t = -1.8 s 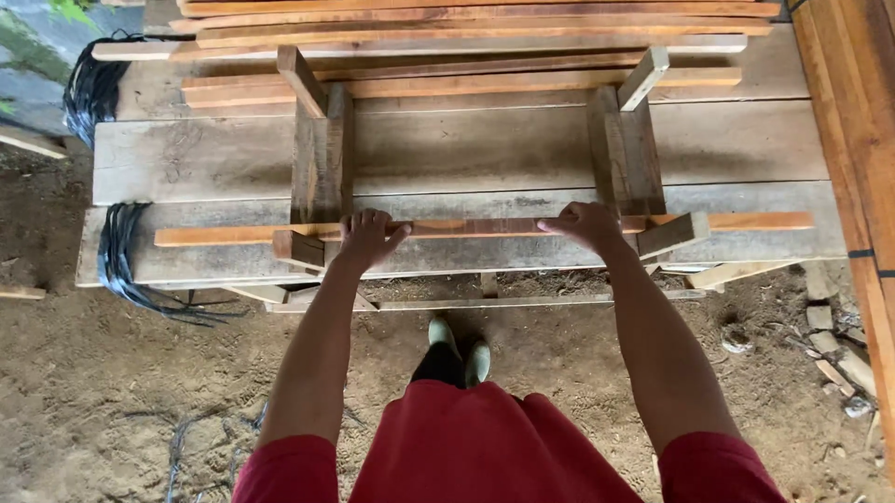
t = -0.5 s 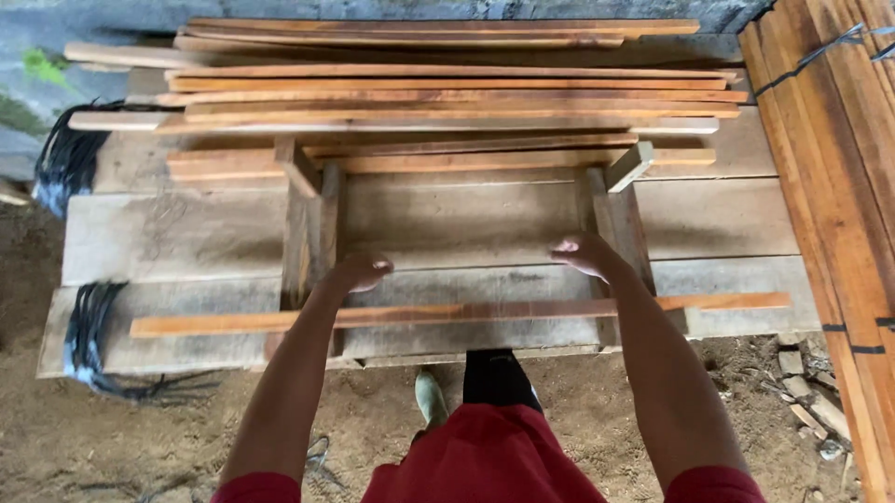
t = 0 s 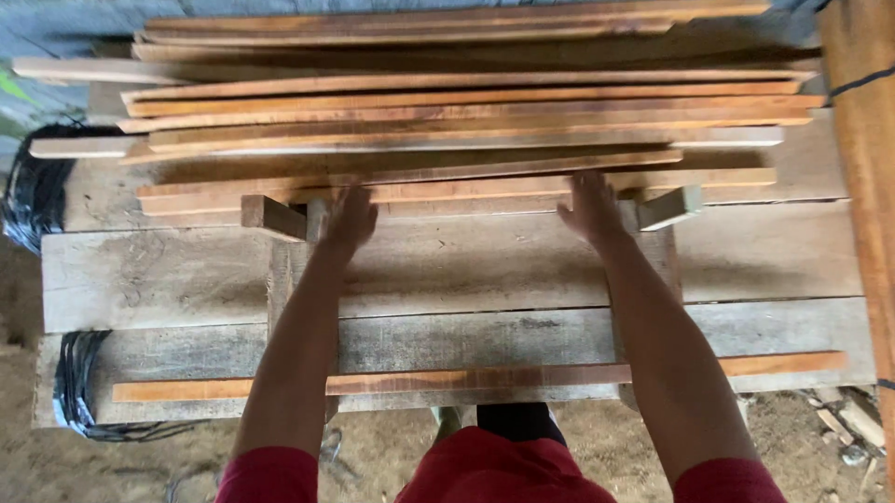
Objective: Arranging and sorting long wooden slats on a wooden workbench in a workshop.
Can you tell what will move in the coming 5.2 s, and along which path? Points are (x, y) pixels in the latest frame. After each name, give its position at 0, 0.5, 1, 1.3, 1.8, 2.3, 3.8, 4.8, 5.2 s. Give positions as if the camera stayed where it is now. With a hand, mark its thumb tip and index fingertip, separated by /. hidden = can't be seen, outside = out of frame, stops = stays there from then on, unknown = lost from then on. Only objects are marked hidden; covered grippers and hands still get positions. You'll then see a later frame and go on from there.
light orange wooden slat: (459, 189) (458, 181) (456, 189) (473, 174) (477, 169) (493, 234) (481, 330) (484, 328) (482, 343)
left hand: (376, 206)/(372, 192) (374, 200)/(365, 171) (371, 209)/(363, 176) (359, 187)/(355, 170) (351, 172)/(341, 158) (350, 254)/(344, 246) (370, 352)/(363, 333) (368, 347)/(352, 328) (377, 372)/(363, 351)
right hand: (555, 205)/(571, 173) (538, 202)/(555, 161) (547, 199)/(550, 177) (558, 181)/(565, 158) (622, 177)/(636, 141) (621, 227)/(626, 217) (587, 356)/(592, 332) (602, 350)/(615, 333) (598, 364)/(605, 341)

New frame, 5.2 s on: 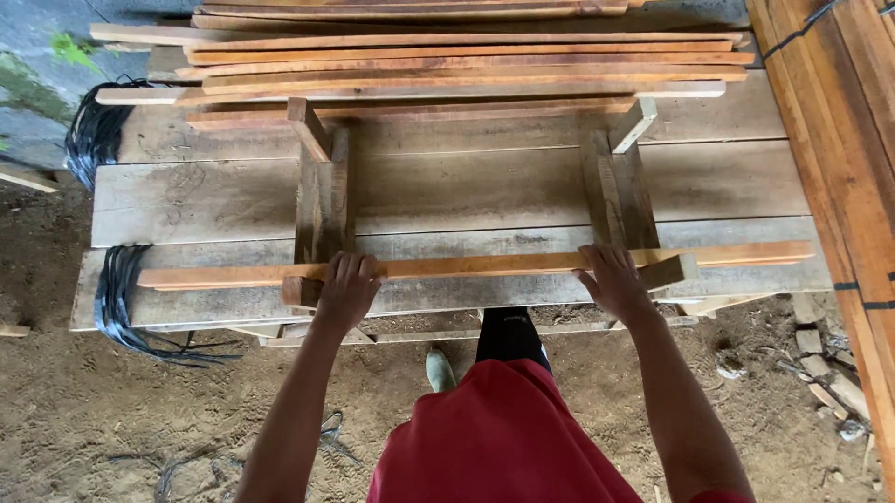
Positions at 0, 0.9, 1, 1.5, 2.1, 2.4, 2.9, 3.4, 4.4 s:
left hand: (383, 280)/(371, 258) (372, 286)/(361, 277) (372, 282)/(363, 255) (374, 287)/(371, 266) (387, 269)/(370, 269) (399, 239)/(377, 250) (391, 213)/(387, 234) (393, 225)/(385, 232) (388, 147)/(386, 118)
right hand: (579, 270)/(582, 249) (592, 281)/(594, 263) (591, 279)/(596, 257) (582, 279)/(587, 253) (576, 251)/(592, 257) (551, 224)/(574, 251) (592, 189)/(579, 227) (570, 176)/(570, 223) (536, 108)/(529, 89)

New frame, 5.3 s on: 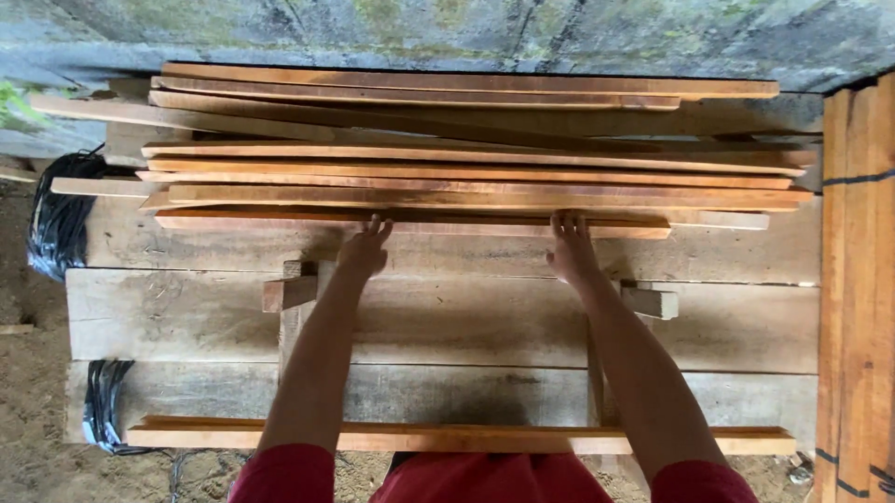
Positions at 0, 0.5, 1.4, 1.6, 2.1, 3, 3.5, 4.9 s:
reddish-brown wooden slat: (413, 226) (415, 227) (425, 250) (426, 228) (433, 234) (441, 366) (449, 451) (460, 465)
left hand: (385, 252)/(393, 221) (374, 235)/(379, 217) (374, 244)/(375, 232) (372, 219)/(368, 212) (365, 243)/(365, 209) (388, 381)/(365, 371) (377, 445)/(366, 424) (378, 466)/(349, 444)
right hand: (547, 255)/(552, 212) (557, 256)/(559, 219) (547, 256)/(551, 250) (565, 233)/(572, 228) (583, 244)/(575, 220) (580, 380)/(593, 351) (563, 480)/(584, 457) (575, 485)/(610, 468)

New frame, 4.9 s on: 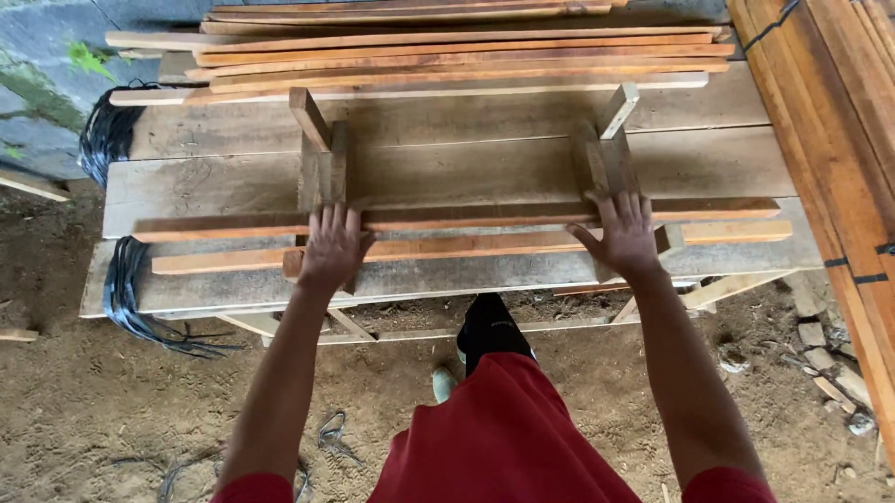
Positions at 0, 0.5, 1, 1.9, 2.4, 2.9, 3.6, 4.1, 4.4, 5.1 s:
reddish-brown wooden slat: (456, 218) (456, 243) (456, 241) (457, 248) (454, 250) (451, 249) (453, 248) (452, 249) (431, 226) (431, 226)
left hand: (381, 232)/(354, 210) (368, 260)/(359, 239) (396, 254)/(387, 236) (355, 260)/(354, 255) (351, 261)/(351, 258) (357, 270)/(353, 257) (414, 280)/(397, 247) (434, 254)/(418, 250) (429, 250)/(420, 222) (380, 146)/(378, 138)
right hand: (566, 229)/(592, 196) (582, 250)/(587, 226) (573, 241)/(579, 236) (593, 250)/(594, 245) (589, 256)/(590, 248) (581, 259)/(584, 245) (530, 270)/(554, 256) (531, 250)/(547, 246) (534, 227)/(545, 229) (525, 133)/(541, 138)

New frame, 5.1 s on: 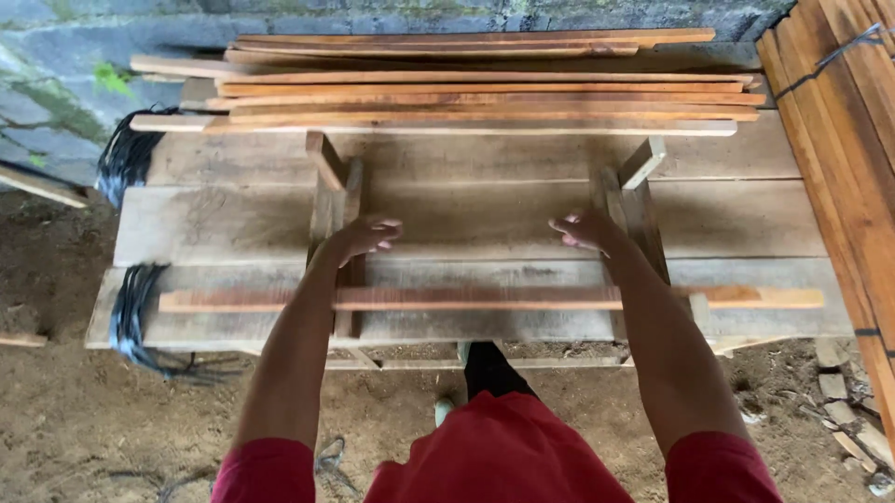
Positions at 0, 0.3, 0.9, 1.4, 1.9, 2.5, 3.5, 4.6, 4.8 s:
bowed tan wooden slat: (484, 77) (484, 77) (484, 77) (470, 108) (469, 105) (482, 130) (461, 199) (459, 294) (463, 297)
left hand: (403, 233)/(400, 219) (394, 153)/(396, 146) (396, 90)/(390, 67) (402, 106)/(390, 86) (395, 105)/(390, 78) (413, 130)/(395, 110) (401, 186)/(375, 167) (397, 291)/(374, 301) (399, 295)/(376, 303)
right hand: (551, 223)/(567, 224) (543, 161)/(551, 160) (539, 105)/(541, 80) (524, 99)/(535, 81) (542, 86)/(545, 75) (549, 141)/(562, 121) (546, 208)/(557, 193) (528, 293)/(537, 305) (535, 299)/(539, 308)

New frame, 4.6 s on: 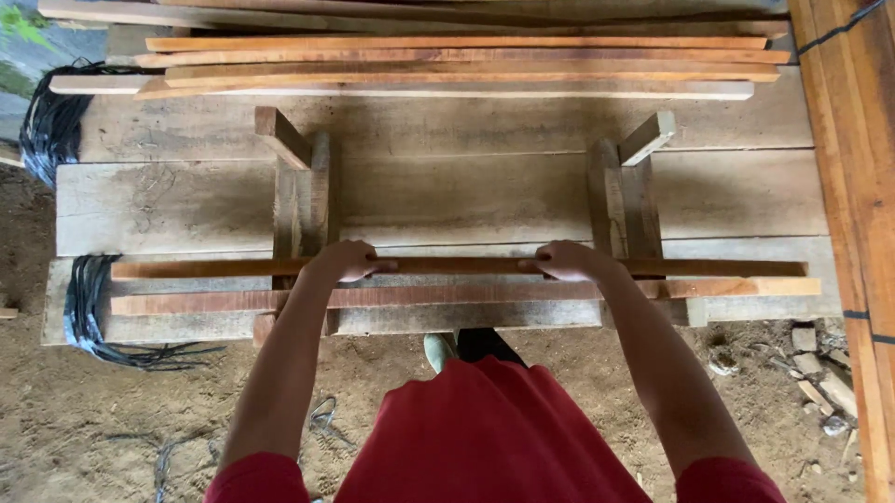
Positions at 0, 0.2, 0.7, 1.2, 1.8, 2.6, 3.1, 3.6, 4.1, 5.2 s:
bowed tan wooden slat: (459, 265) (464, 270) (464, 267) (461, 257) (461, 268) (462, 250) (458, 238) (460, 239) (452, 238) (463, 232)
left hand: (392, 268)/(367, 278) (394, 274)/(369, 280) (389, 276)/(363, 279) (378, 260)/(369, 254) (376, 268)/(373, 276) (377, 225)/(359, 242) (380, 228)/(367, 236) (383, 229)/(374, 233) (384, 227)/(374, 230) (389, 265)/(378, 232)
right hand: (534, 268)/(543, 279) (542, 277)/(545, 284) (526, 276)/(561, 284) (541, 257)/(560, 254) (552, 258)/(556, 259) (570, 212)/(585, 236) (556, 205)/(575, 223) (544, 227)/(558, 232) (544, 225)/(562, 231) (583, 273)/(593, 247)

